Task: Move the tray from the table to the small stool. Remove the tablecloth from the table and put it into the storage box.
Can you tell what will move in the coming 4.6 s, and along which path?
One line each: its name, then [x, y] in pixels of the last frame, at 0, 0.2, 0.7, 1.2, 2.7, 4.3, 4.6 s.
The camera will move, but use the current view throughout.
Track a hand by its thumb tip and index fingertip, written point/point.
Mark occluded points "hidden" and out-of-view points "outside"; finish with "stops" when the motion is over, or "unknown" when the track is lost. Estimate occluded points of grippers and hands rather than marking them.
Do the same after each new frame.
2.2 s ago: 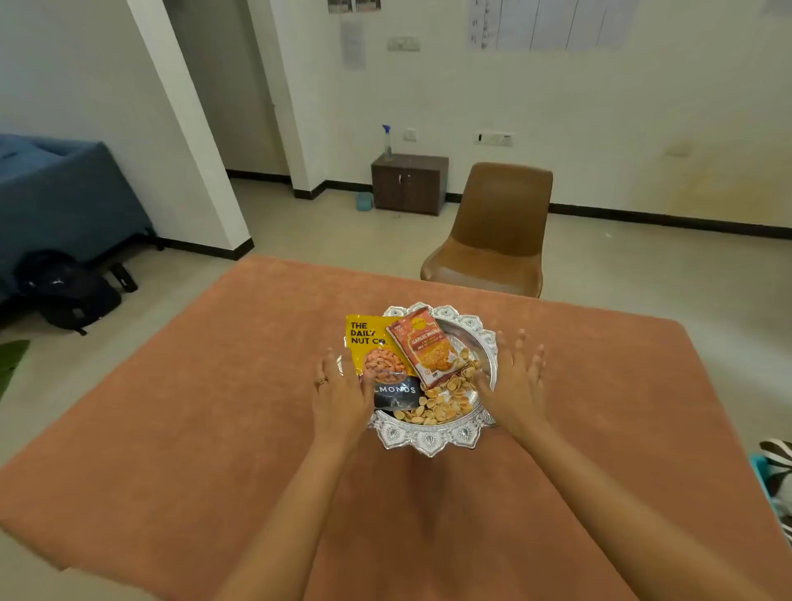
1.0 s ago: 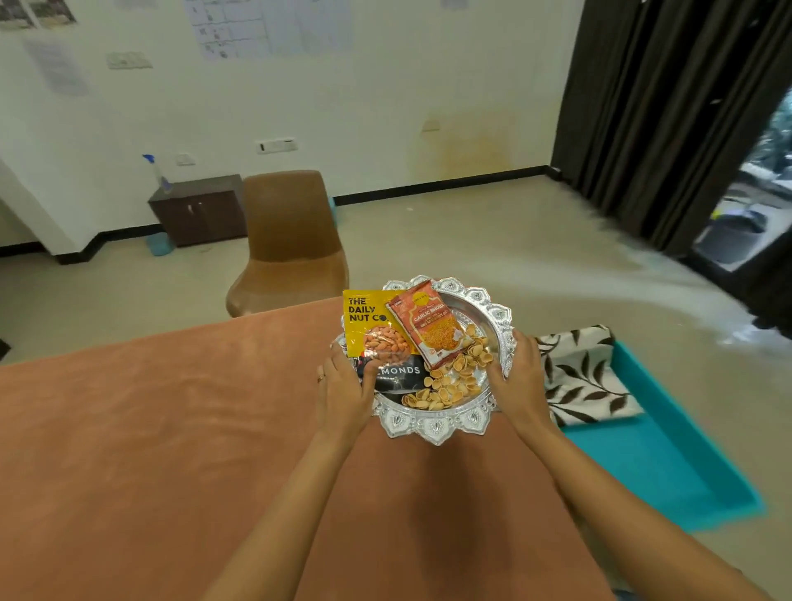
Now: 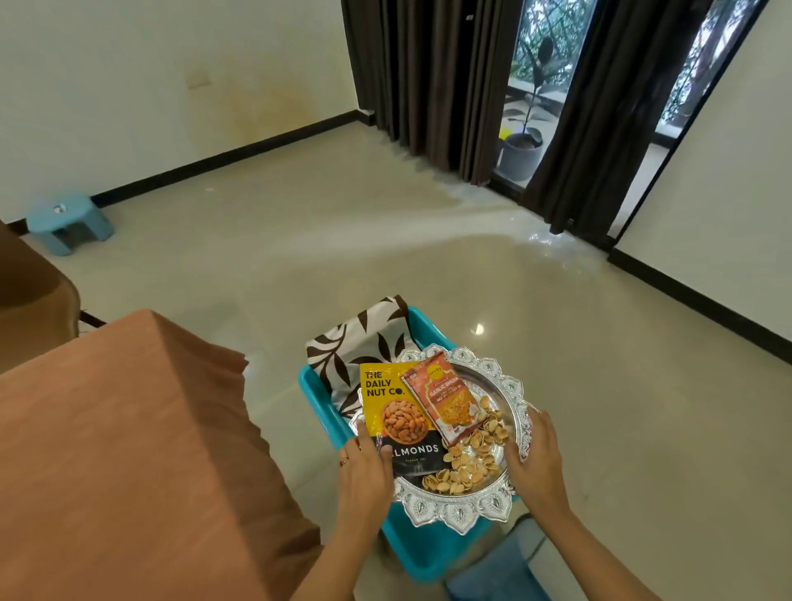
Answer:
ornate silver tray with snacks: [445, 437] [447, 450] [453, 454] [449, 421] [449, 421] [449, 421] hidden
plain orange-brown tablecloth: [130, 471] [130, 471] [130, 471] [130, 471] outside outside outside
left hand: [383, 439]/[361, 414] [389, 450]/[367, 427] [386, 459]/[362, 439] [166, 546]/[152, 514] outside unknown
right hand: [507, 437]/[526, 409] [506, 449]/[523, 421] [499, 463]/[515, 437] [217, 537]/[243, 475] outside outside outside

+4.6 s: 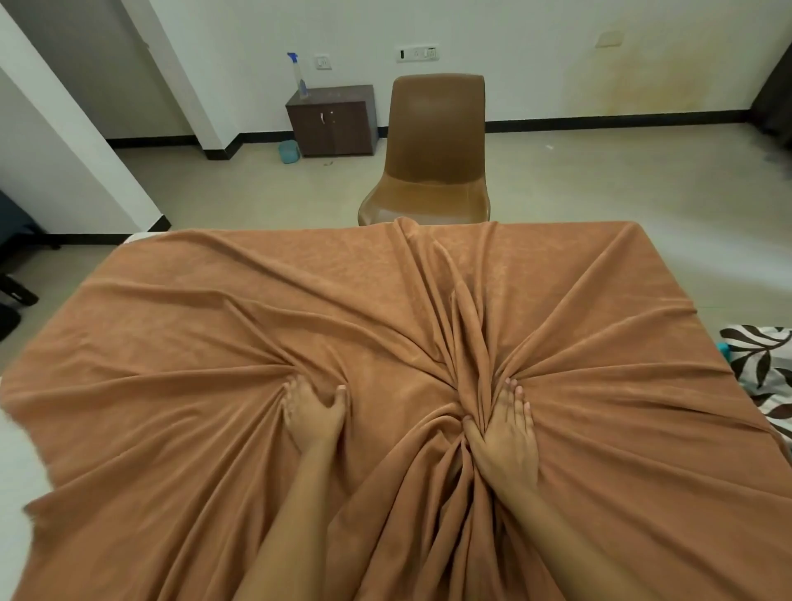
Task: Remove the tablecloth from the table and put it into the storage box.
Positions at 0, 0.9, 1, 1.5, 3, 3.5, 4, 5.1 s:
plain orange-brown tablecloth: [415, 403] [458, 388] [459, 386] [471, 377] [486, 420] [493, 401] [499, 403] [499, 384]
left hand: [344, 386]/[303, 380] [406, 388]/[393, 371] [336, 386]/[281, 403] [429, 364]/[414, 340] [427, 430]/[449, 464] [455, 381]/[418, 398] [433, 417]/[397, 396] [445, 478]/[441, 432]
right hand: [469, 413]/[511, 379] [464, 395]/[512, 367] [467, 394]/[511, 366] [468, 394]/[504, 362] [487, 404]/[517, 368] [444, 443]/[472, 403] [420, 586]/[464, 472] [542, 394]/[580, 446]

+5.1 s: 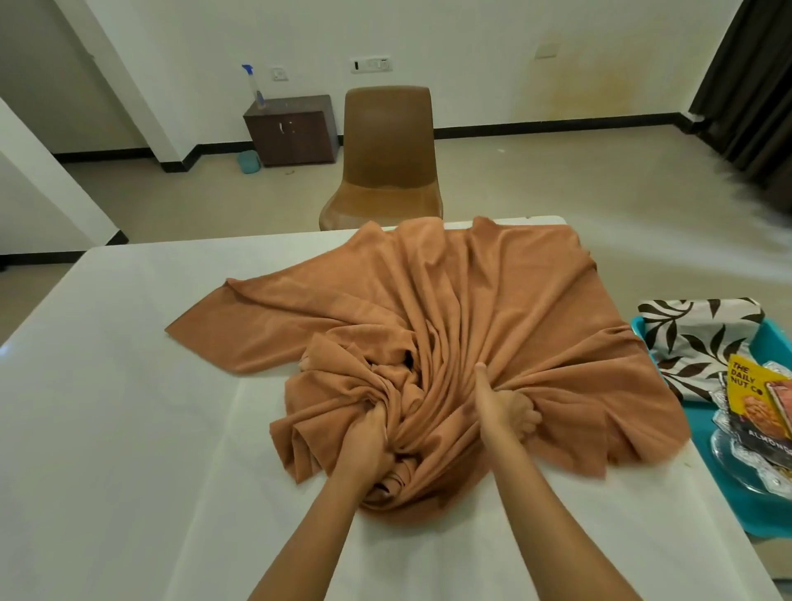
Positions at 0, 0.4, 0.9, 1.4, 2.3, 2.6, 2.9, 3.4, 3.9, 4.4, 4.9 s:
plain orange-brown tablecloth: [439, 359] [443, 374] [436, 394] [431, 382] [431, 384] [436, 393] [439, 402] [430, 409] [413, 415] [401, 447] [384, 423]
left hand: [396, 443]/[393, 406] [393, 474]/[406, 426] [405, 510]/[432, 484] [365, 392]/[373, 376] [420, 381]/[340, 388] [420, 410]/[364, 366] [414, 423]/[392, 361] [408, 432]/[421, 371] [392, 405]/[422, 368] [419, 474]/[358, 518] [394, 420]/[321, 418]
right hand: [473, 364]/[510, 406] [481, 352]/[546, 380] [410, 399]/[465, 361] [427, 418]/[439, 380] [418, 440]/[417, 395] [451, 373]/[494, 369] [452, 350]/[484, 339] [445, 310]/[445, 327] [442, 358]/[437, 350] [441, 370]/[439, 359] [454, 407]/[444, 382]

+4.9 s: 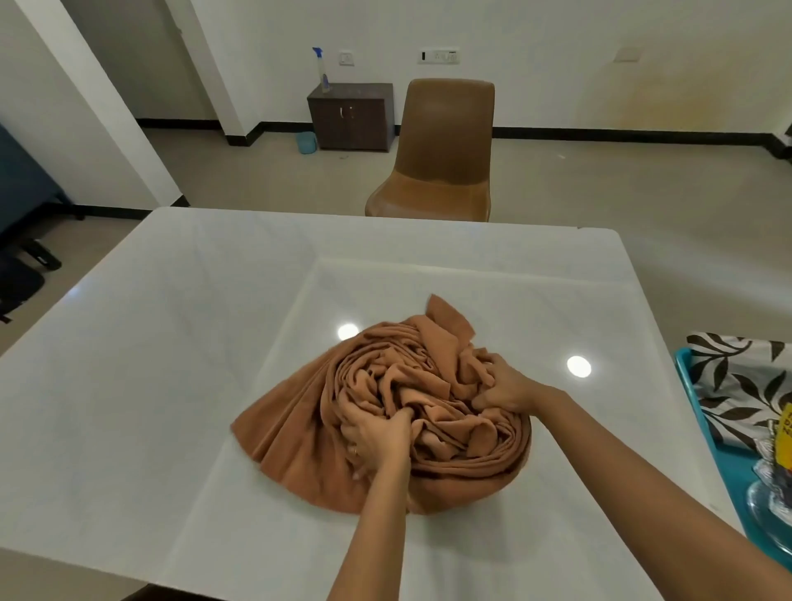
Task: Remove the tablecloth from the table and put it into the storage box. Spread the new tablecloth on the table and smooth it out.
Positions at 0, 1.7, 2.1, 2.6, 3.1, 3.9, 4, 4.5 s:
plain orange-brown tablecloth: [402, 409] [703, 500] outside outside outside outside stops
left hand: [413, 407]/[343, 394] [743, 477]/[703, 419] outside outside outside outside outside outside
right hand: [475, 405]/[467, 380] [768, 546]/[777, 498] outside outside outside outside outside outside

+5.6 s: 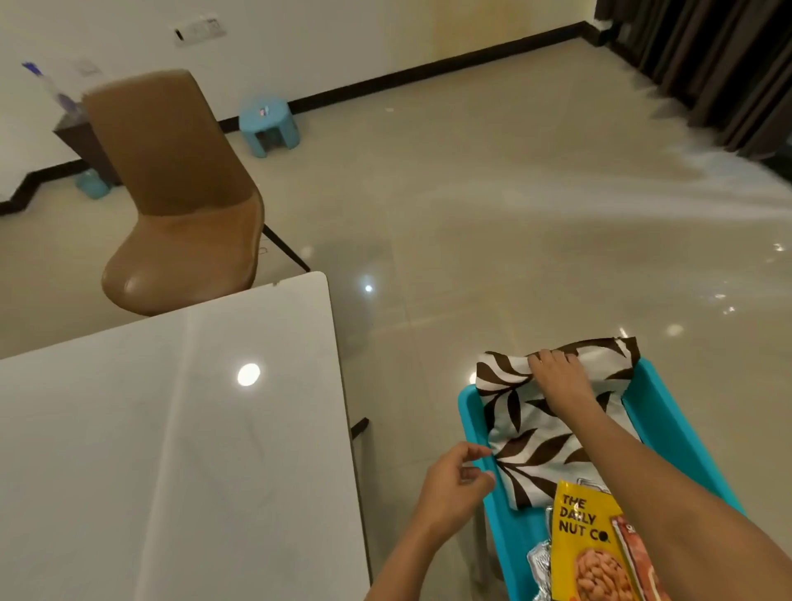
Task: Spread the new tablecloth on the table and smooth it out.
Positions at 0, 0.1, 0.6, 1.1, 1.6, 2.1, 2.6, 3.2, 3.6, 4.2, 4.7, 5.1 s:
white and brown leaf-print tablecloth: [551, 415] [552, 414] [525, 404] hidden outside outside outside outside outside outside outside outside
left hand: [492, 468]/[491, 447] [490, 472]/[489, 451] [437, 517]/[398, 436] outside outside outside outside outside outside outside outside outside

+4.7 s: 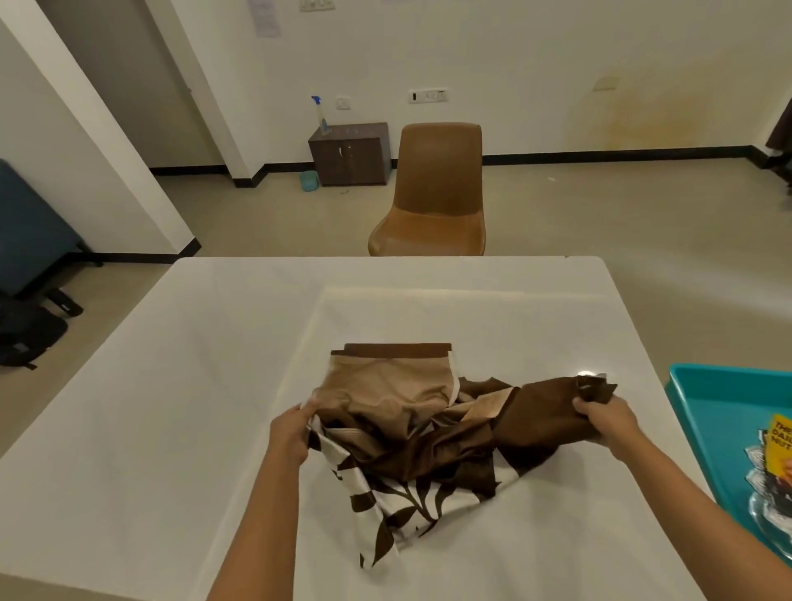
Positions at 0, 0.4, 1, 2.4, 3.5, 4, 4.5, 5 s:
white and brown leaf-print tablecloth: [433, 440] [459, 415] [469, 414] [410, 364] [418, 371] [448, 390] stops
left hand: [320, 393]/[315, 403] [358, 375]/[365, 369] [363, 414]/[362, 399] [326, 425]/[316, 375] [313, 482]/[300, 496] [346, 471]/[320, 472] [329, 488]/[277, 496] [338, 488]/[283, 493]
right hand: [574, 398]/[584, 395] [497, 355]/[526, 327] [426, 406]/[425, 411] [500, 295]/[503, 293] [568, 341]/[552, 333] [485, 399]/[486, 368] [493, 400]/[498, 368] [517, 405]/[557, 396]

